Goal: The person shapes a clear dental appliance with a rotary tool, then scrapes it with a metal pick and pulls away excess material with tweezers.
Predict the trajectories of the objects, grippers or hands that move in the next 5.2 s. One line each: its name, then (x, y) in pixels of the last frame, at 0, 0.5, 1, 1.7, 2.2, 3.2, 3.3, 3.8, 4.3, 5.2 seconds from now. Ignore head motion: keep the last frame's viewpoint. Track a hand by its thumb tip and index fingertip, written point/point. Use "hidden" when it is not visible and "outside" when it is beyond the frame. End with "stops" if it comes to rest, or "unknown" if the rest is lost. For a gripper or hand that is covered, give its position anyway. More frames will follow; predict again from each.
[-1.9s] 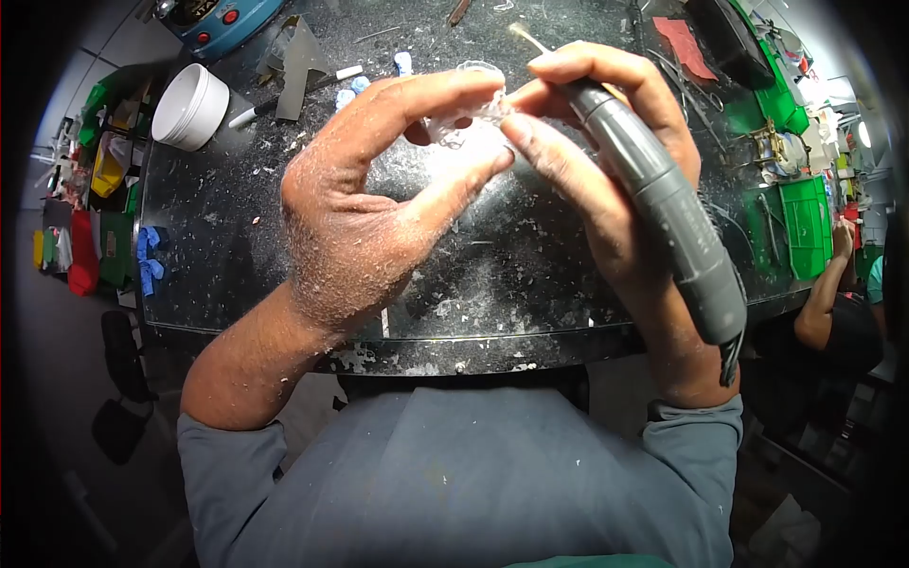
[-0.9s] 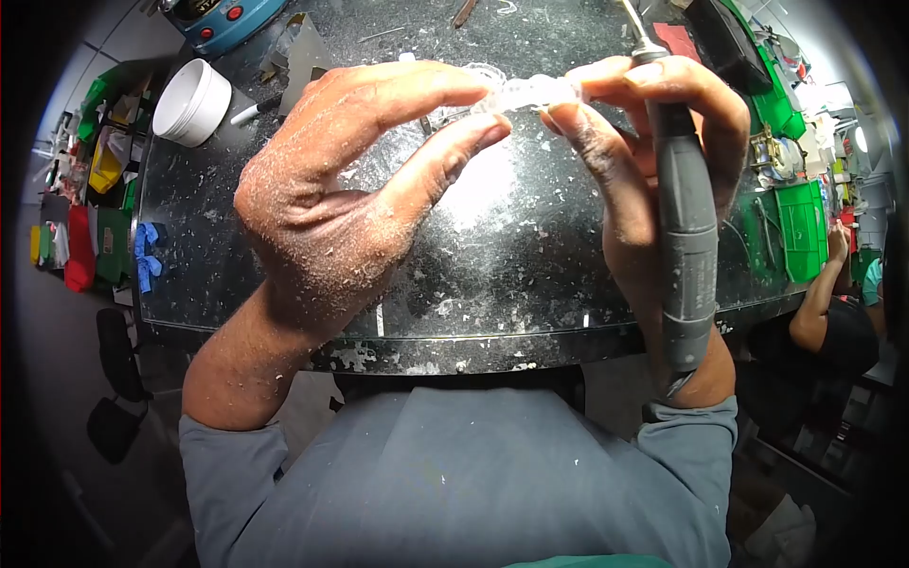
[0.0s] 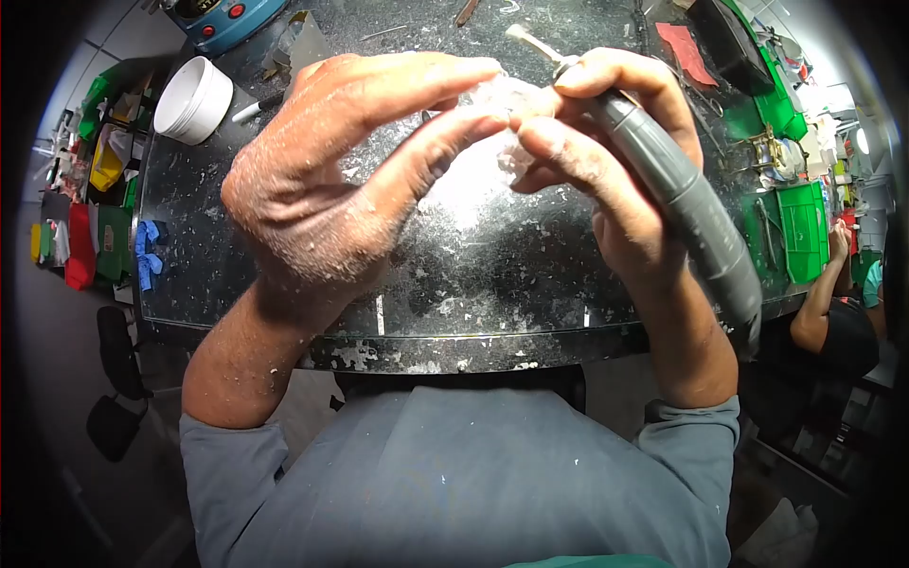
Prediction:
gray rotary handpiece: (676, 185) (680, 150) (704, 175) (633, 259) (644, 256) (644, 261) (644, 264) (653, 234) (686, 207) (662, 232)
clear dental appliance: (508, 105) (537, 112) (476, 92) (485, 108) (489, 108) (480, 111) (478, 111) (498, 114) (492, 90) (492, 88)
left hand: (456, 132)/(466, 76) (445, 119)/(463, 71) (436, 100)/(469, 60) (470, 143)/(477, 77) (474, 144)/(477, 79) (453, 145)/(477, 83) (453, 143)/(476, 85) (479, 147)/(496, 94) (467, 139)/(459, 64) (474, 118)/(471, 54)
right hand: (554, 129)/(579, 60) (578, 104)/(568, 55) (641, 82)/(580, 38) (532, 231)/(592, 142) (542, 216)/(610, 121) (547, 214)/(604, 134) (545, 223)/(602, 136) (529, 147)/(573, 67) (561, 141)/(572, 62) (536, 131)/(578, 69)

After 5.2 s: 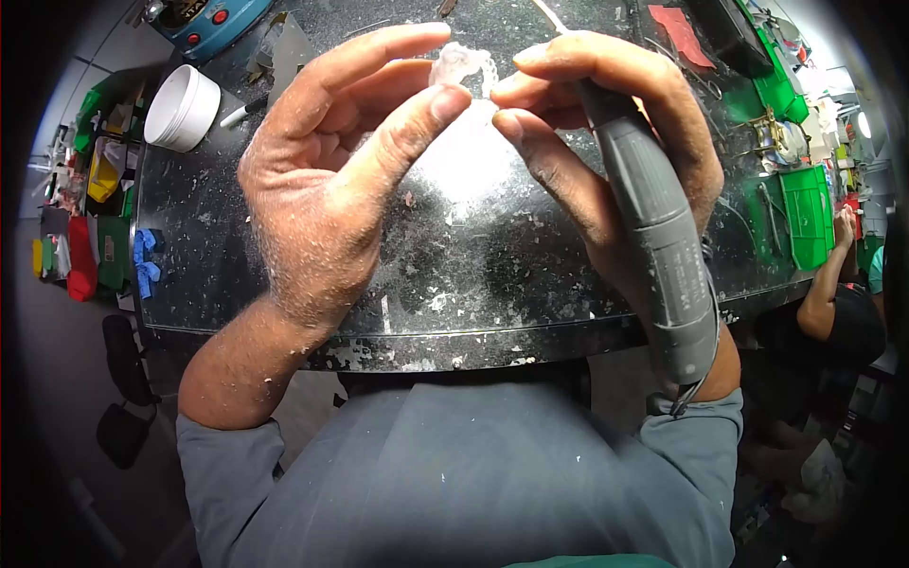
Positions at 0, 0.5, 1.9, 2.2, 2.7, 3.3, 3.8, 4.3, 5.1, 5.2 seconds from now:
gray rotary handpiece: (653, 220) (659, 226) (623, 250) (622, 245) (608, 259) (616, 253) (687, 203) (666, 158) (678, 149) (675, 149)
clear dental appliance: (462, 74) (432, 89) (441, 96) (437, 90) (439, 90) (439, 93) (446, 95) (471, 95) (473, 119) (469, 121)
left hand: (446, 107)/(440, 41) (436, 118)/(430, 45) (418, 127)/(375, 56) (415, 119)/(373, 57) (420, 118)/(381, 87) (408, 115)/(384, 89) (419, 121)/(386, 92) (411, 83)/(443, 62) (413, 98)/(465, 94) (414, 100)/(464, 97)
right hand: (512, 116)/(550, 46) (516, 135)/(563, 55) (502, 216)/(562, 113) (495, 247)/(559, 125) (473, 249)/(519, 154) (487, 205)/(537, 115) (575, 84)/(564, 30) (549, 95)/(540, 38) (545, 75)/(543, 44) (527, 87)/(528, 39)

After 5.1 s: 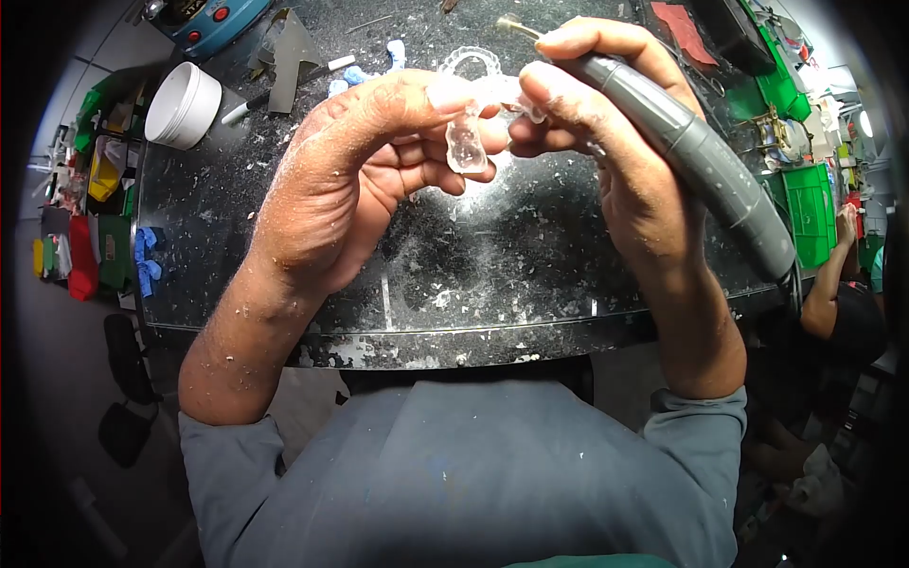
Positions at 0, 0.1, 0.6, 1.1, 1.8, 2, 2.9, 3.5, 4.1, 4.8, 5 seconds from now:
gray rotary handpiece: (685, 145) (683, 145) (684, 146) (737, 168) (633, 209) (627, 212) (629, 213) (627, 209) (621, 218) (599, 241) (598, 243)
clear dental appliance: (479, 114) (475, 116) (468, 128) (479, 99) (485, 88) (483, 87) (485, 86) (482, 85) (479, 90) (459, 88) (460, 96)
left hand: (418, 92)/(471, 88) (419, 94)/(470, 92) (397, 91)/(469, 102) (407, 79)/(475, 81) (403, 88)/(463, 62) (412, 92)/(465, 66) (422, 90)/(470, 63) (425, 98)/(468, 64) (448, 117)/(483, 69) (443, 116)/(469, 78) (455, 124)/(467, 80)
right hand: (552, 70)/(549, 39) (535, 81)/(535, 33) (536, 89)/(532, 40) (640, 31)/outside (521, 144)/(553, 73) (513, 157)/(554, 68) (501, 174)/(577, 60) (504, 148)/(551, 79) (504, 147)/(552, 80) (496, 174)/(528, 100) (491, 172)/(528, 104)

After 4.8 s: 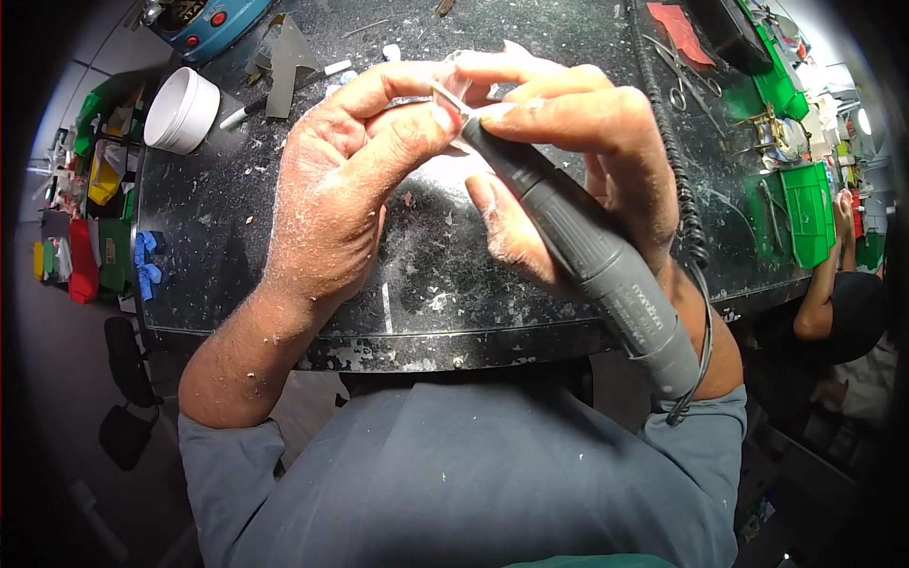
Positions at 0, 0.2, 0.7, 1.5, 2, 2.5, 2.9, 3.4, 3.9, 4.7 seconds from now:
gray rotary handpiece: (589, 244) (590, 246) (592, 257) (595, 257) (594, 265) (603, 260) (652, 45) (591, 50) stops
clear dental appliance: (452, 94) (453, 101) (455, 101) (453, 95) (449, 94) (449, 92) (429, 79) (377, 78) (450, 154) (502, 184)
left hand: (435, 122)/(462, 83) (448, 129)/(460, 85) (440, 129)/(453, 78) (446, 130)/(453, 77) (446, 131)/(444, 63) (437, 123)/(441, 63) (390, 62)/(415, 35) (342, 40)/(375, 19) (477, 136)/(493, 116) (526, 196)/(522, 161)
right hand: (489, 178)/(517, 105) (483, 177)/(517, 109) (486, 191)/(517, 133) (490, 184)/(523, 122) (483, 200)/(518, 131) (492, 201)/(529, 117) (625, 47)/(644, 75) (714, 80)/(719, 104) (702, 75)/(706, 72) (729, 74)/(723, 67)

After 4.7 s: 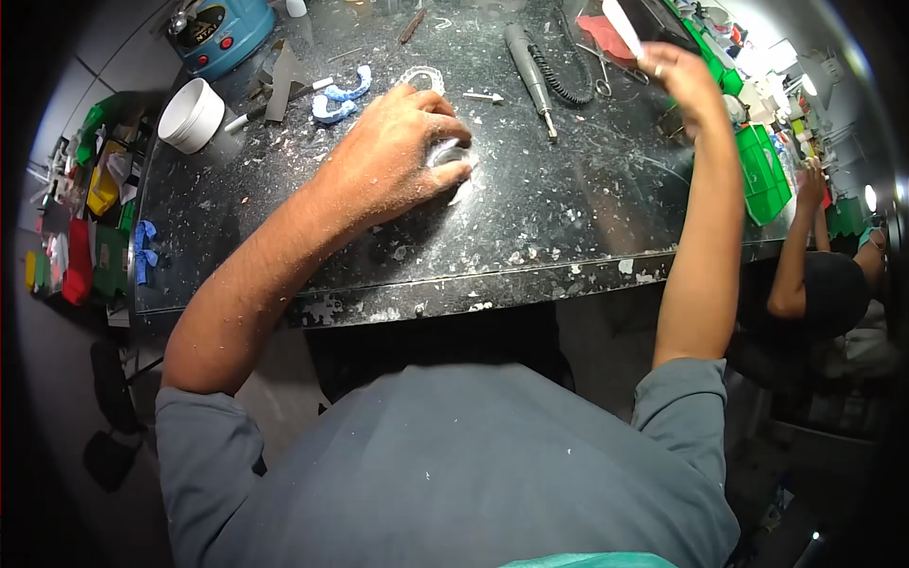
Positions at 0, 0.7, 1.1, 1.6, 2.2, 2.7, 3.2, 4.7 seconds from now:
clear dental appliance: (446, 152) (401, 82) (399, 73) (371, 87) (400, 87) (401, 90) (406, 94) (402, 97)
metal scalpel: (625, 31) (551, 78) (525, 75) (513, 82) (526, 114) (519, 122) (504, 119) (506, 123)
left hand: (465, 158)/(460, 134) (404, 88)/(399, 69) (395, 71)/(405, 61) (378, 78)/(392, 74) (396, 81)/(409, 74) (384, 84)/(408, 74) (384, 92)/(410, 74) (379, 96)/(406, 78)
right hand: (638, 53)/(634, 51) (493, 53)/(476, 35) (473, 68)/(463, 42) (465, 79)/(454, 49) (468, 100)/(464, 74) (479, 102)/(469, 78) (454, 129)/(462, 87) (451, 113)/(457, 93)

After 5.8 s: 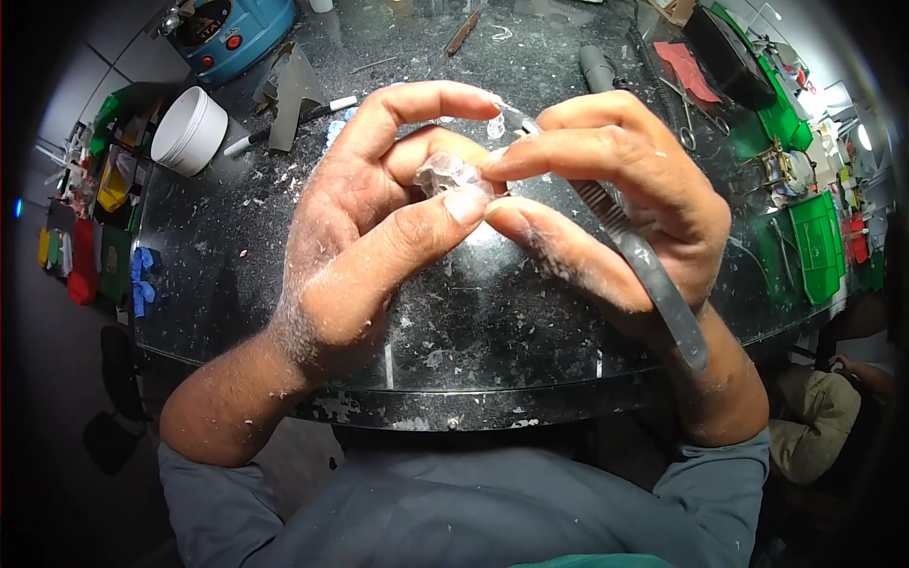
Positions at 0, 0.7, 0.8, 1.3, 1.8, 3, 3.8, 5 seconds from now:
clear dental appliance: (454, 176) (506, 132) (525, 132) (520, 144) (445, 87) (515, 115) (507, 117) (495, 107)
metal scalpel: (619, 230) (640, 245) (643, 241) (642, 208) (683, 169) (674, 219) (675, 220) (664, 211)
left hand: (460, 211)/(468, 101) (457, 150)/(409, 70) (437, 140)/(428, 118) (468, 162)/(482, 156) (376, 107)/(420, 111) (456, 155)/(490, 125) (442, 152)/(456, 125) (400, 111)/(441, 78)
right hand: (522, 216)/(514, 160) (551, 151)/(556, 133) (559, 143)/(565, 122) (575, 108)/(581, 102) (618, 74)/(621, 68) (575, 127)/(562, 84) (569, 153)/(577, 121) (563, 147)/(538, 117)

